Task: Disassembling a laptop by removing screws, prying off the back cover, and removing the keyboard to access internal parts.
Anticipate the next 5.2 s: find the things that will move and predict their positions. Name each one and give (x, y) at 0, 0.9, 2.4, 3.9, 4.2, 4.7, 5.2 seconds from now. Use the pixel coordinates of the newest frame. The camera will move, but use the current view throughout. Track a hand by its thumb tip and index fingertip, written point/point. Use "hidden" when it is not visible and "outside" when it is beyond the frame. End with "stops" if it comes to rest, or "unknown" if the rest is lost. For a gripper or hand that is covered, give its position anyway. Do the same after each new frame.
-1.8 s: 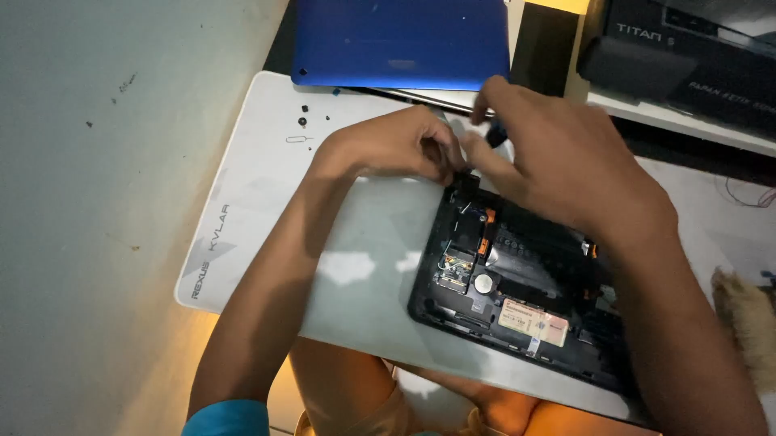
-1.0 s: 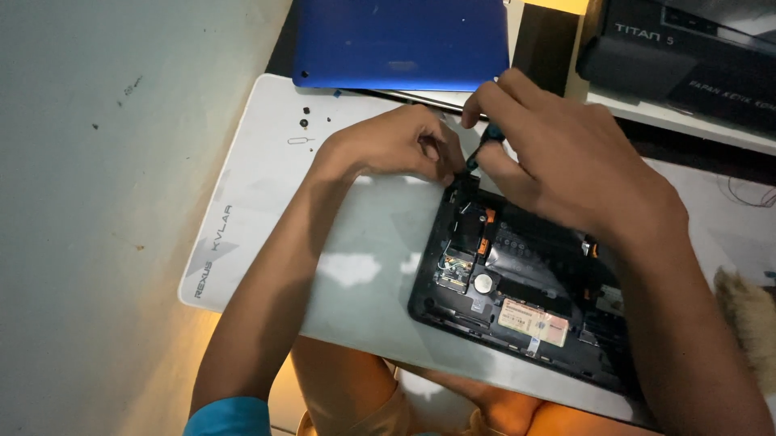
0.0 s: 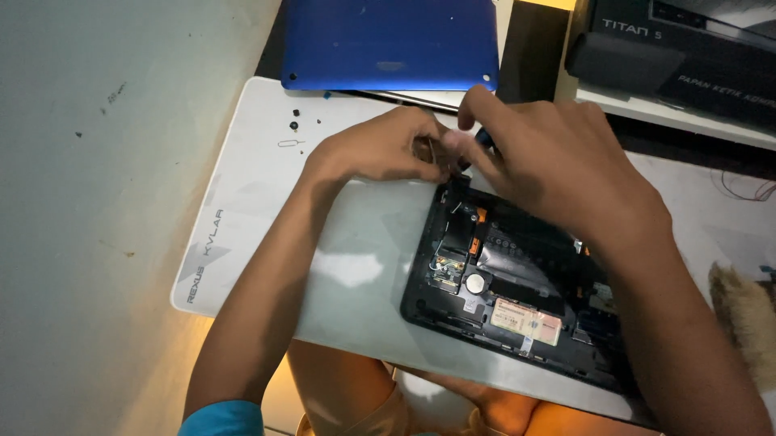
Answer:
blue and black screwdriver: (483, 139) (567, 89) outside outside outside outside outside
black laptop with exposed internals: (533, 286) (536, 280) (547, 292) (554, 292) (546, 291) stops
left hand: (438, 182)/(446, 176) (335, 139)/(349, 136) (668, 289)/(705, 248) (688, 293)/(698, 243) (675, 291)/(689, 239) (673, 287)/(700, 242) (673, 292)/(706, 248)
right hand: (456, 144)/(484, 122) (564, 55)/(569, 56) outside outside (769, 231)/outside outside outside

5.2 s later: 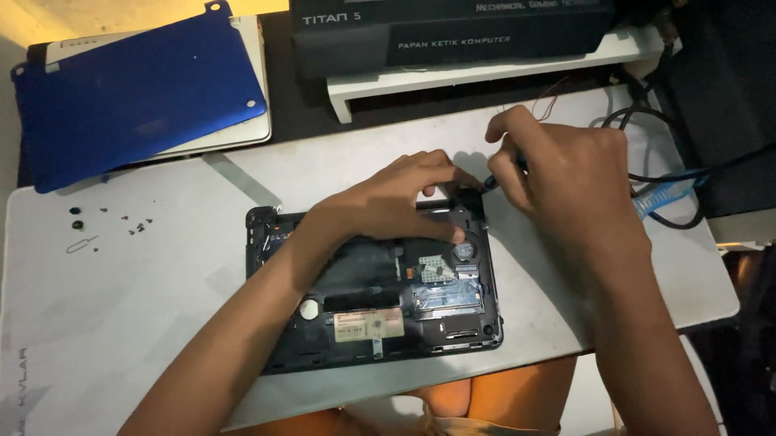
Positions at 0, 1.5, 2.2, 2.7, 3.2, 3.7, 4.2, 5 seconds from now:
blue and black screwdriver: (519, 163) hidden hidden hidden (412, 183) (414, 173) (421, 180) (418, 167)
black laptop with exposed internals: (373, 282) (327, 307) (334, 312) (328, 314) (323, 315) (322, 324) stops
left hand: (456, 242)/(476, 190) (356, 291)/(350, 226) (403, 217)/(404, 202) (403, 215)/(403, 200) (389, 221)/(399, 197) (385, 225)/(393, 206) stops
right hand: (507, 151)/(502, 132) (417, 161)/(444, 173) (427, 167)/(458, 191) (406, 173)/(439, 190) (397, 174)/(412, 176) (442, 190)/(409, 165) (411, 163)/(450, 165) (438, 184)/(406, 150)

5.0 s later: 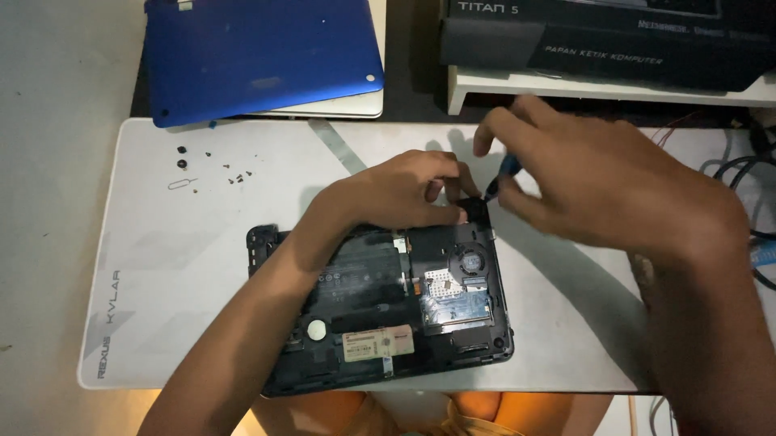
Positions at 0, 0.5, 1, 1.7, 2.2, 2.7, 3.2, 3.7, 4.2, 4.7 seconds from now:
blue and black screwdriver: (509, 165) (503, 174) (508, 169) (499, 181) (501, 164) (508, 164) (503, 173) (530, 156) (514, 159) (519, 158)
left hand: (456, 220)/(467, 200) (454, 219)/(464, 200) (453, 221)/(465, 201) (452, 219)/(467, 201) (453, 218)/(451, 204) (452, 221)/(472, 198) (454, 220)/(464, 200) (450, 220)/(479, 204) (454, 225)/(473, 192) (452, 224)/(474, 199)
right hand: (527, 187)/(499, 144) (508, 158)/(527, 164) (491, 165)/(521, 167) (495, 153)/(523, 165) (479, 182)/(503, 149) (521, 188)/(500, 158) (492, 173)/(522, 185) (537, 167)/(538, 155) (512, 171)/(524, 169) (517, 170)/(526, 159)

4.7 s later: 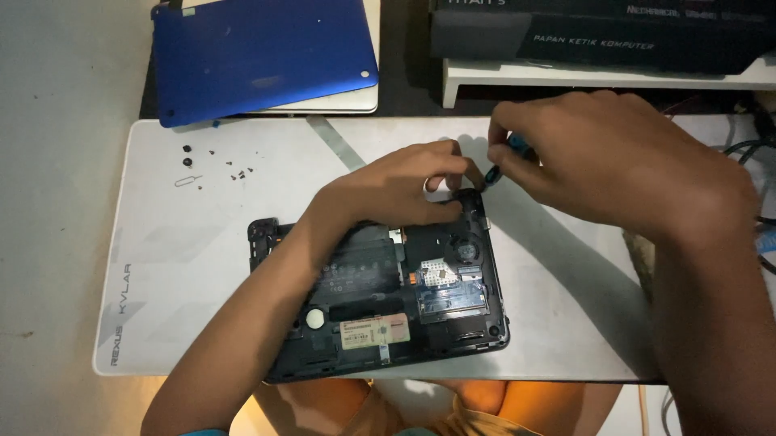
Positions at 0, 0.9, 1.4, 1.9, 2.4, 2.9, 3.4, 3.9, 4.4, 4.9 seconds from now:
blue and black screwdriver: (515, 147) (515, 145) (513, 148) (521, 137) (517, 140) (511, 132) (510, 132) (542, 139) (526, 154) (530, 155)
right hand: (513, 159)/(523, 148) (510, 156)/(522, 148) (510, 161)/(517, 153) (522, 144)/(526, 137) (531, 168)/(525, 147) (511, 155)/(515, 135) (504, 159)/(513, 129) (545, 133)/(572, 119) (535, 157)/(547, 151) (538, 161)/(551, 155)

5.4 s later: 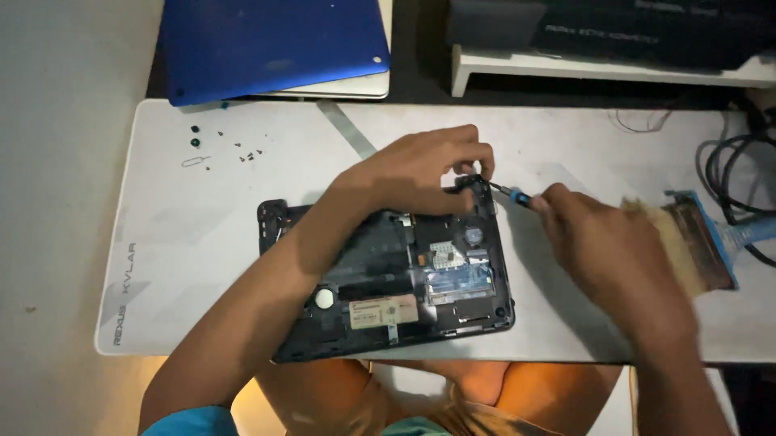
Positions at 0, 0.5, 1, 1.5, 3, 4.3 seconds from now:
blue and black screwdriver: (542, 207) (527, 215) (533, 201) (534, 199) (522, 136) (571, 209)
left hand: (465, 203)/(477, 181) (462, 193)/(477, 175) (460, 198)/(472, 175) (460, 197)/(469, 175) (460, 196)/(463, 172) (455, 194)/(451, 186)
right hand: (544, 213)/(553, 215) (523, 220)/(519, 215) (529, 202)/(548, 196) (531, 203)/(545, 194) (527, 159)/(502, 122) (576, 243)/(558, 209)

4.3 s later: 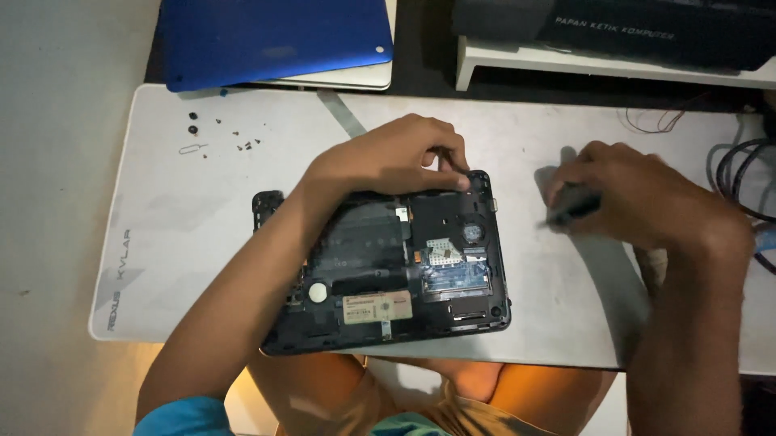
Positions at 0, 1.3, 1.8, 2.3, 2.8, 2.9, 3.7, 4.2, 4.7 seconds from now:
blue and black screwdriver: (578, 206) (549, 153) (566, 141) (565, 110) (578, 116) (594, 109) (444, 256) (443, 251) hidden
black laptop with exposed internals: (380, 265) (412, 228) (376, 229) stops
left hand: (462, 185)/(458, 177) (452, 290)/(429, 151) (376, 170)/(371, 157) (325, 142)/(298, 148) (268, 150)/(252, 162) (274, 142)/(265, 149) (356, 248)/(396, 172) (357, 243)/(392, 173) (355, 247)/(386, 177)
right hand: (582, 240)/(564, 205) (551, 152)/(536, 135) (554, 147)/(550, 128) (552, 139)/(539, 103) (570, 125)/(570, 102) (581, 143)/(579, 140) (426, 272)/(429, 260) (423, 268)/(427, 254) (359, 266)/(402, 273)

